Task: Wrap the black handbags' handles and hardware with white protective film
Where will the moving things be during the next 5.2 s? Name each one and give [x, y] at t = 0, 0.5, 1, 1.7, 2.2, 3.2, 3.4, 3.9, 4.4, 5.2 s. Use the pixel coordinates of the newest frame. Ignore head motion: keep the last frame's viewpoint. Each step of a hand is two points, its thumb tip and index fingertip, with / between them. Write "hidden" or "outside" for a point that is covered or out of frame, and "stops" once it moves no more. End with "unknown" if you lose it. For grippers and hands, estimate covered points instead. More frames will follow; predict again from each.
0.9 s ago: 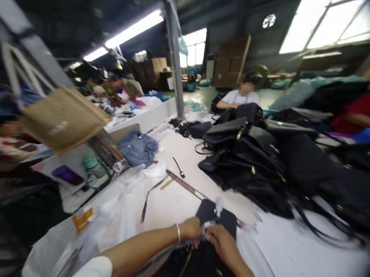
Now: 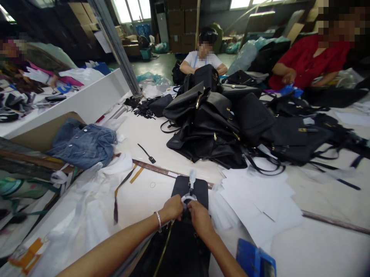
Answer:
black handbag: [180, 242] [182, 241] [182, 245] [178, 250] [178, 257] [169, 260] [172, 263] outside outside outside
translucent plastic strap sleeve: [142, 250] [143, 247] [145, 244] [142, 249] [140, 239] [155, 190] stops
white protective film sheet: hidden hidden hidden hidden hidden hidden hidden hidden [232, 248] outside
left hand: [183, 206]/[182, 210] [191, 209]/[189, 211] [191, 209]/[187, 208] [173, 226]/[170, 227] outside [160, 215]/[161, 210] [163, 253]/[161, 239] outside outside [130, 276]/[148, 246]
right hand: [194, 209]/[188, 209] [192, 210]/[189, 204] [197, 206]/[194, 204] [185, 212]/[179, 213] [184, 214]/[178, 210] outside/[200, 260] [197, 273]/[197, 258] outside/[227, 258] [236, 275]/[232, 267] [144, 264]/[146, 254]

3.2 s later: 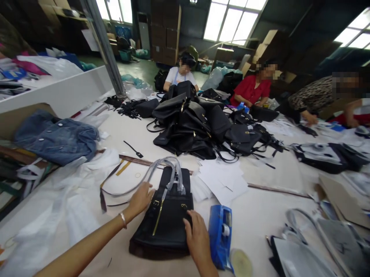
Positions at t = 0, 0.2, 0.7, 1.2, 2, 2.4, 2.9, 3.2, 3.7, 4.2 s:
black handbag: [165, 217] [168, 220] [174, 230] [165, 235] [147, 238] [148, 232] [152, 228] [149, 230] [151, 230] [152, 230]
white protective film sheet: hidden hidden hidden [208, 202] [147, 222] [150, 217] [145, 211] [138, 212] stops
left hand: [156, 189]/[155, 188] [159, 217]/[156, 210] [159, 223]/[162, 219] [141, 233]/[145, 233] [144, 217]/[152, 204] [144, 213]/[152, 213] [144, 209]/[148, 202] [142, 211]/[148, 199] [137, 212]/[146, 197] [138, 215]/[148, 204]
right hand: [188, 220]/[188, 212] [187, 218]/[186, 210] [210, 228]/[205, 213] [210, 215]/[208, 214] [153, 210]/[152, 207] [158, 204]/[160, 201] [154, 198]/[158, 192] [145, 202]/[149, 195] [149, 197]/[151, 195] [150, 195]/[157, 189]

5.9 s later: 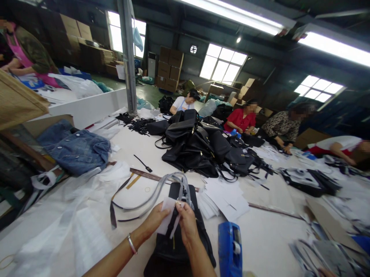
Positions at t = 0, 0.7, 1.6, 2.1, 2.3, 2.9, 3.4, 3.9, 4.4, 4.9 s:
white protective film sheet: [168, 216] [169, 218] [170, 221] [171, 220] [171, 220] [175, 219] [173, 220] [172, 221] [172, 223] [170, 226]
left hand: [173, 210]/[175, 204] [175, 213]/[178, 209] [175, 215]/[179, 212] [176, 214]/[180, 210] [177, 213]/[182, 210] [179, 216]/[182, 208] [178, 217]/[180, 210] [180, 221]/[180, 212] [179, 223]/[180, 223] [178, 220]/[181, 217]
right hand: [178, 204]/[177, 203] [180, 206]/[178, 205] [181, 207]/[177, 205] [181, 206]/[178, 204] [181, 206]/[178, 204] [189, 209]/[182, 203] [179, 212]/[175, 209] [178, 210]/[178, 215] [182, 213]/[178, 207] [177, 214]/[175, 210]

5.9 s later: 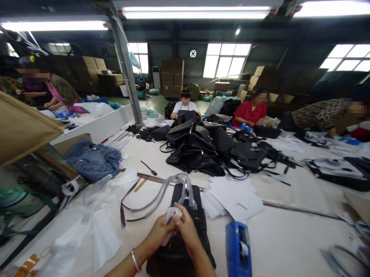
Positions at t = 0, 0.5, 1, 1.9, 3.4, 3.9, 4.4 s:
black handbag: [180, 235] [177, 233] [174, 233] [177, 235] [184, 232] [186, 236] [185, 241]
white protective film sheet: [171, 222] [169, 220] [166, 219] [170, 220] [181, 223] stops
left hand: [179, 222]/[180, 222] [176, 226]/[179, 224] [173, 220]/[175, 220] [176, 218]/[178, 218] [182, 221]/[183, 220] [186, 223]/[188, 222] [186, 223]/[184, 223]
right hand: [174, 216]/[173, 206] [175, 212]/[171, 212] [174, 212]/[172, 204] [178, 214]/[175, 220] [185, 220]/[184, 221] [190, 223]/[187, 212] [231, 247]/[226, 237]

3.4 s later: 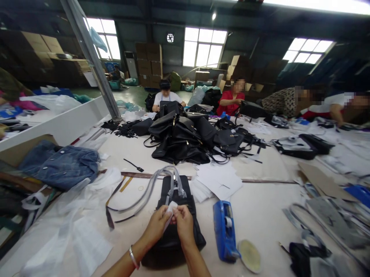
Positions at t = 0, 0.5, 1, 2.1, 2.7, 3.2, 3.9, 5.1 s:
black handbag: [175, 220] [176, 223] [176, 228] [176, 227] [170, 228] [169, 222] [168, 223] [172, 225]
white protective film sheet: [171, 212] [172, 213] [171, 212] [170, 214] [169, 212] [163, 215] [164, 213] [158, 213]
piece of clear tape: hidden hidden hidden [236, 256] [173, 212] hidden hidden hidden
left hand: [171, 211]/[173, 209] [175, 212]/[178, 210] [176, 211]/[174, 212] [175, 212]/[174, 212] [172, 212]/[174, 212] [167, 206]/[170, 209] [165, 207]/[167, 211] [163, 217]/[163, 217]
right hand: [175, 208]/[174, 210] [179, 210]/[176, 201] [217, 223]/[212, 215] [240, 261]/[242, 270] [179, 212]/[176, 216] [174, 204]/[175, 198] [167, 201]/[167, 201] [161, 236]/[162, 216]

